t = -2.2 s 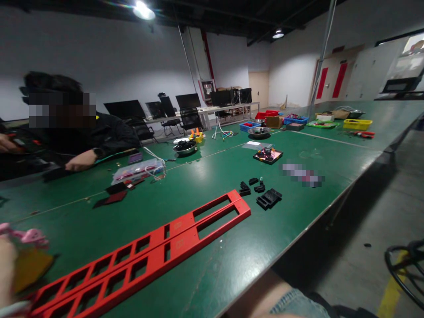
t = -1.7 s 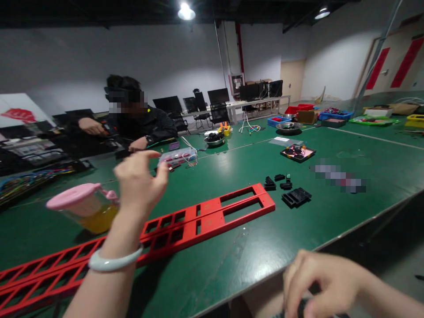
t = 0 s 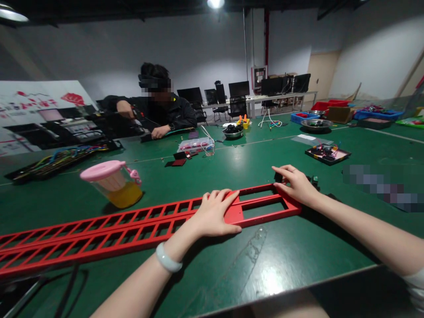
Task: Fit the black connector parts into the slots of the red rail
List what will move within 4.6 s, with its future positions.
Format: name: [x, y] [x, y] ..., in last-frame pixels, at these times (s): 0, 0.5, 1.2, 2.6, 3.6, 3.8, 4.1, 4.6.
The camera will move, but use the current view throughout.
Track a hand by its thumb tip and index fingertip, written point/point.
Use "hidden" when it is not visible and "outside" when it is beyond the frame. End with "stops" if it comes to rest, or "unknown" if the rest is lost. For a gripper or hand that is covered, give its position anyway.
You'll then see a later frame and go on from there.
small black connector block: [278, 178] [249, 182] [250, 188] [246, 194] [242, 197] stops
right hand: [278, 184]/[272, 169] [246, 191]/[245, 178] [250, 199]/[244, 182] [246, 200]/[241, 192] [255, 221]/[237, 213] [256, 231]/[237, 231] [254, 241]/[239, 236] [256, 238]/[238, 231]

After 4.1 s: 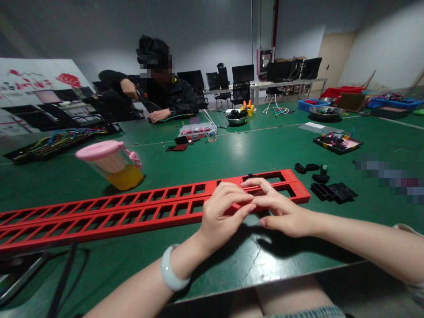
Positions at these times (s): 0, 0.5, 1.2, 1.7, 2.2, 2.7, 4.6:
left hand: [252, 209]/[253, 203] [252, 198]/[251, 202] [263, 266]/[243, 277] [245, 208]/[242, 234] [234, 192]/[235, 176] [234, 192]/[236, 179] [264, 257]/[259, 267]
right hand: [260, 225]/[244, 220] [262, 223]/[243, 215] [262, 181]/[254, 175] [254, 182]/[247, 174] [253, 184]/[248, 176] [252, 184]/[247, 178] [265, 250]/[210, 246]

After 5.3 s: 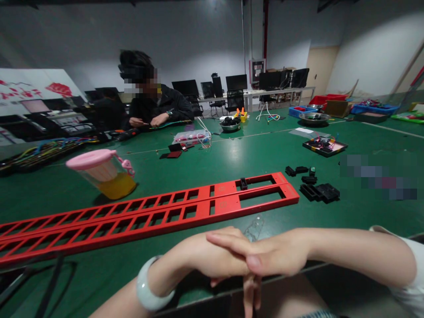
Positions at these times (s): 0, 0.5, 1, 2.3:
left hand: [256, 271]/[252, 293] [253, 270]/[261, 291] [234, 256]/[229, 263] [230, 193]/[248, 205]
right hand: [249, 273]/[213, 241] [255, 296]/[210, 243] [254, 279]/[216, 255] [242, 219]/[235, 211]

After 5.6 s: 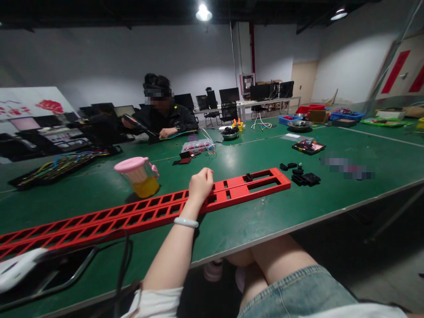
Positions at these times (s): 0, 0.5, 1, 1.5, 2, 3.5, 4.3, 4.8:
left hand: [210, 172]/[213, 174] [212, 173]/[214, 178] [220, 176]/[218, 179] [218, 177]/[219, 176] [237, 163]/[236, 159] [238, 176]/[239, 180] stops

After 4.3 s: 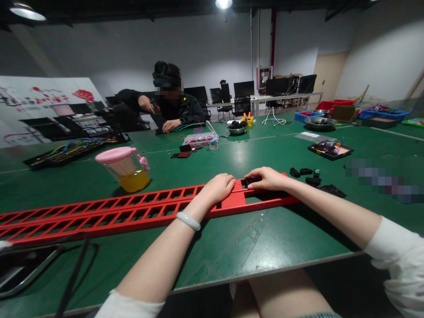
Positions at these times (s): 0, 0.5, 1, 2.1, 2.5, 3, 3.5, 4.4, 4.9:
small black connector block: [295, 172] [295, 172] hidden [258, 174] [257, 178] [255, 180] stops
right hand: [250, 188]/[244, 180] [246, 193]/[243, 183] [292, 170]/[283, 166] [256, 180]/[253, 170] [254, 184]/[248, 174] [253, 185]/[247, 175] stops

